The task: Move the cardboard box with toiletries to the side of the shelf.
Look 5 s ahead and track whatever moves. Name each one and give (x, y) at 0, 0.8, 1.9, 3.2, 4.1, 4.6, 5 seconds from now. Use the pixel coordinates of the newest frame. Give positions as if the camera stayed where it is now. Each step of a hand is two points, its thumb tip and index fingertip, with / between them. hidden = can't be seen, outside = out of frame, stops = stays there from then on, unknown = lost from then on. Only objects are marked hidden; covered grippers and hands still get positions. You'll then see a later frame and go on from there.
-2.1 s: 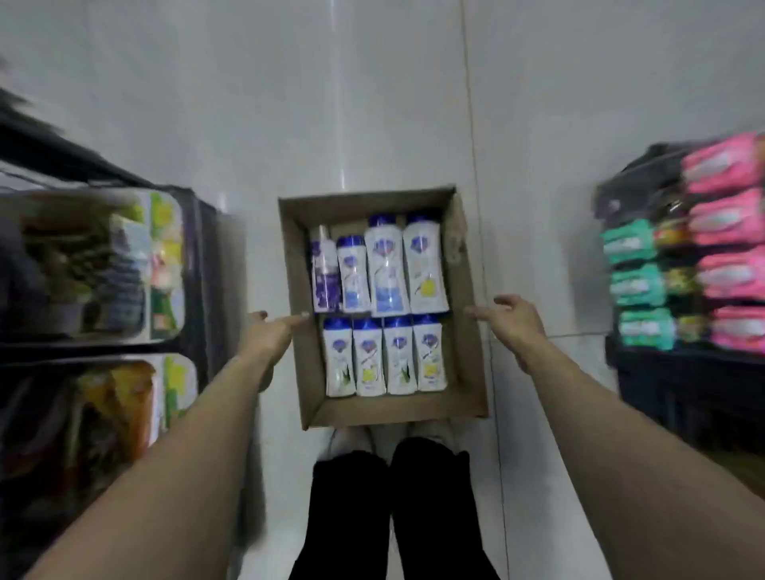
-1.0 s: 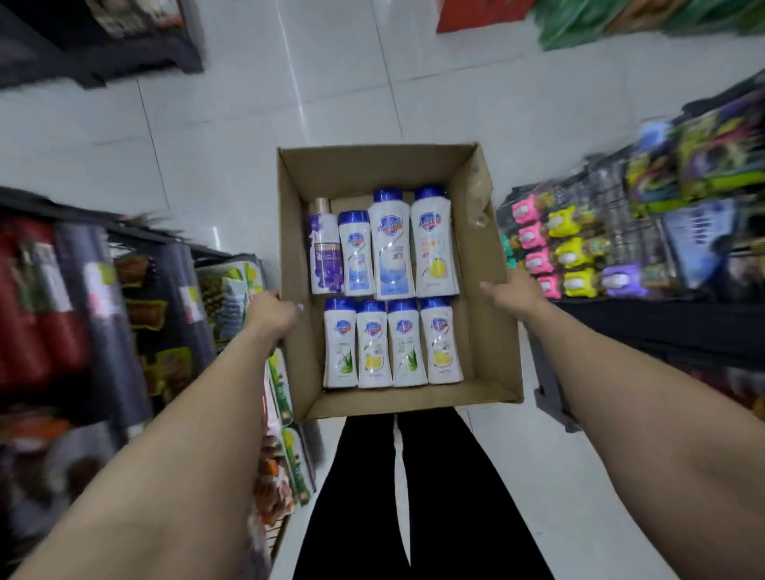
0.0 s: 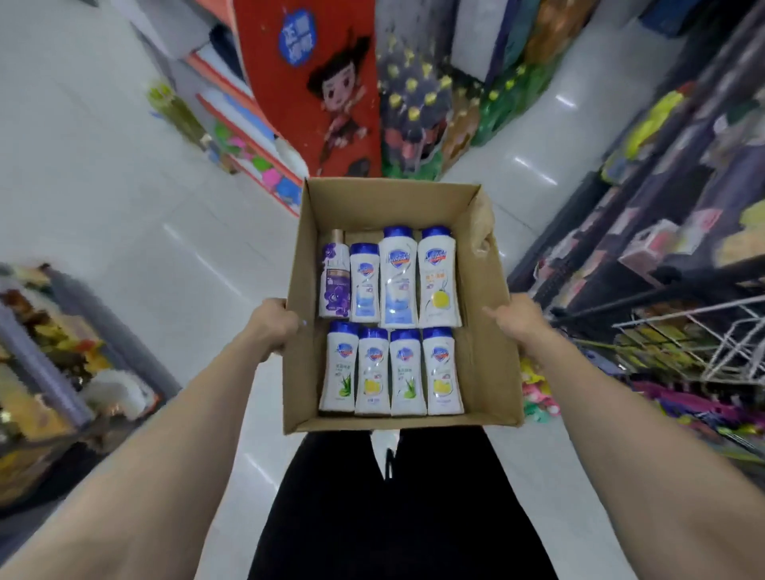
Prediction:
open cardboard box: (402, 305) (532, 80) outside (596, 6) (601, 25) (599, 43) (589, 82)
small Safeguard aloe bottle: (341, 367) (461, 85) outside outside (656, 18) (642, 39) (624, 78)
small Safeguard lemon bottle: (373, 371) (481, 106) outside outside (639, 9) (629, 31) (613, 72)
small Safeguard aloe bottle: (406, 372) (493, 154) (582, 45) (548, 27) (585, 48) (586, 61) (579, 93)
small Safeguard lemon bottle: (442, 371) (523, 160) (601, 47) (542, 2) (582, 16) (583, 34) (576, 73)
purple Lux bottle: (335, 276) (491, 35) outside (645, 62) (614, 88) (604, 95) (594, 124)
small Safeguard blue-label bottle: (365, 282) (508, 57) outside (615, 64) (595, 79) (590, 86) (583, 117)
large Safeguard blue-label bottle: (398, 277) (540, 60) outside (596, 56) (578, 60) (576, 71) (571, 106)
large Safeguard lemon bottle: (438, 276) (572, 79) (697, 23) (558, 62) (552, 51) (555, 63) (553, 98)
left hand: (300, 322)/(305, 318) (450, 53)/(452, 55) outside (662, 10)/(663, 11) (657, 54)/(648, 72) (642, 70)/(635, 78) (625, 102)/(620, 114)
right hand: (482, 305)/(494, 309) (597, 115)/(594, 129) (676, 52)/(661, 77) (525, 25)/(518, 29) (550, 8)/(537, 22) (556, 29)/(546, 38) (555, 69)/(545, 76)

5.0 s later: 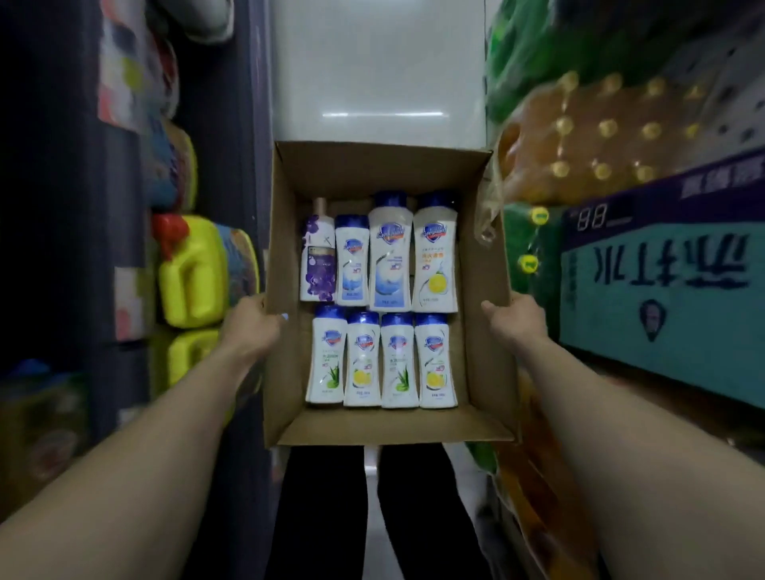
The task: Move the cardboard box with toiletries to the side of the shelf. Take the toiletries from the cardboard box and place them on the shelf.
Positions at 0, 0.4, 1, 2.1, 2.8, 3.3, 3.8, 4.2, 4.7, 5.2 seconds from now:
open cardboard box: (391, 294) (379, 336) (372, 312) (367, 326) stops
small Safeguard aloe bottle: (327, 355) (337, 379) (332, 356) (330, 347) (332, 352) (324, 357) hidden hidden hidden hidden
small Safeguard lemon bottle: (362, 359) (361, 383) (355, 362) (352, 354) (355, 358) (364, 366) hidden hidden hidden hidden
small Safeguard aloe bottle: (399, 360) (386, 382) (380, 360) (379, 346) stops
small Safeguard lemon bottle: (435, 360) (412, 383) (404, 361) (401, 354) stops
purple Lux bottle: (318, 252) (327, 297) (324, 275) (321, 267) stops
small Safeguard blue-label bottle: (351, 261) (353, 299) (349, 276) (347, 268) stops
large Safeguard blue-label bottle: (390, 251) (382, 293) (380, 271) (375, 265) stops
large Safeguard lemon bottle: (435, 252) (415, 300) (411, 280) (407, 270) stops
left hand: (290, 314)/(285, 303) (310, 348)/(306, 340) (309, 324)/(302, 317) (337, 347)/(328, 340) (341, 354)/(325, 342) (336, 367)/(321, 350) unknown
right hand: (482, 301)/(486, 296) (443, 340)/(453, 336) (435, 324)/(442, 320) (348, 357)/(355, 351) (349, 361)/(357, 352) (364, 374)/(368, 361) unknown

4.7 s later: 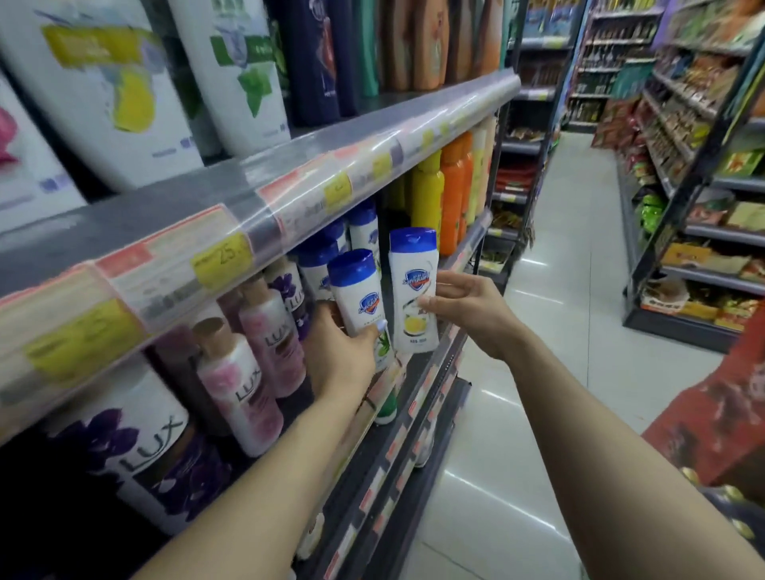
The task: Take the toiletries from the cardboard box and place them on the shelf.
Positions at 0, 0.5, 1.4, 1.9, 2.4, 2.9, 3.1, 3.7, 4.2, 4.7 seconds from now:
small Safeguard aloe bottle: (362, 311) (359, 277) (351, 264) (350, 263) (343, 246) stops
small Safeguard lemon bottle: (415, 291) (412, 258) (395, 254) (396, 253) (406, 245) stops
left hand: (381, 319)/(348, 307) (381, 290)/(354, 281) (373, 277)/(352, 275) (370, 274)/(331, 254) (404, 286)/(377, 271) (438, 575)/(433, 568) outside outside outside outside
right hand: (419, 303)/(416, 281) (408, 268)/(405, 247) (395, 259)/(393, 233) (396, 258)/(397, 238) (433, 278)/(437, 269) outside outside outside outside outside

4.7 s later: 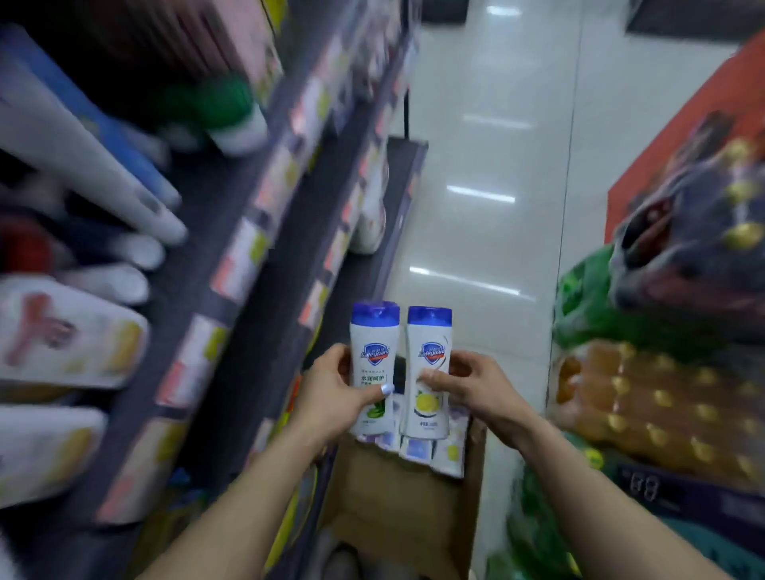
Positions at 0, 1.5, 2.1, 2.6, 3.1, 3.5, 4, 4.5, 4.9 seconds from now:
small Safeguard lemon bottle: (428, 372) outside outside outside stops
right hand: (421, 379)/(419, 367) outside outside outside (465, 367)/(472, 357) (414, 449)/(426, 445) (387, 416)/(395, 416) (382, 423)/(398, 413) (394, 427)/(407, 422)

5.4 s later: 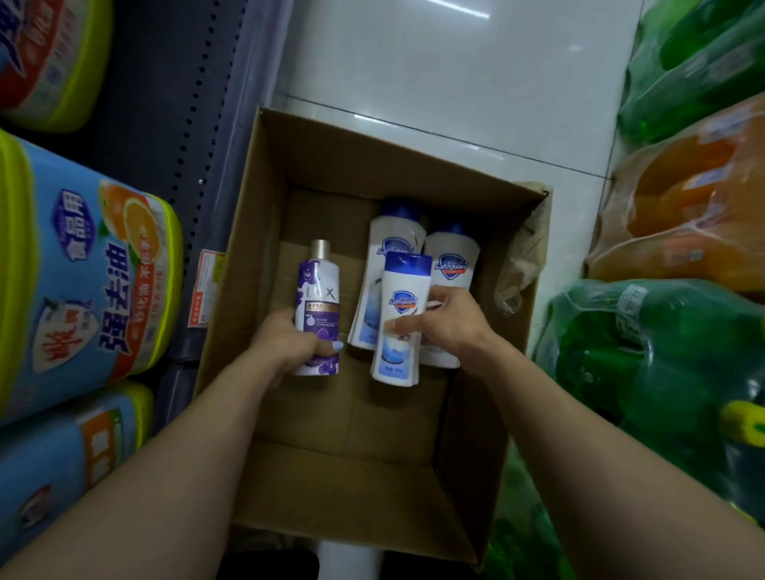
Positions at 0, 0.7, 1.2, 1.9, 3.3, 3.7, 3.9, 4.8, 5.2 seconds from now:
large Safeguard blue-label bottle: (388, 263) (388, 263) (388, 263) (388, 263) (388, 263) (388, 263) (388, 263) (388, 263) (390, 280)

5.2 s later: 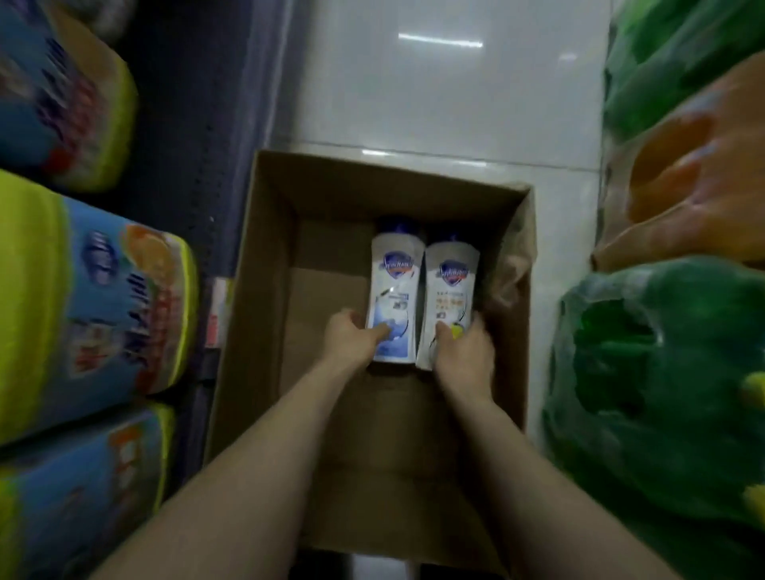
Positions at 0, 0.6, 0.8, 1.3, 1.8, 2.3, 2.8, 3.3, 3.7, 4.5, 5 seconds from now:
large Safeguard blue-label bottle: (394, 293) (374, 325) (351, 356) hidden hidden hidden hidden hidden hidden hidden hidden
large Safeguard lemon bottle: (447, 299) (429, 333) (427, 371) hidden hidden hidden hidden hidden hidden hidden hidden
left hand: (388, 331)/(367, 325) (388, 362)/(372, 350) (367, 397)/(349, 379) unknown
right hand: (442, 322)/(465, 319) (408, 350)/(433, 338) (404, 393)/(437, 372) unknown

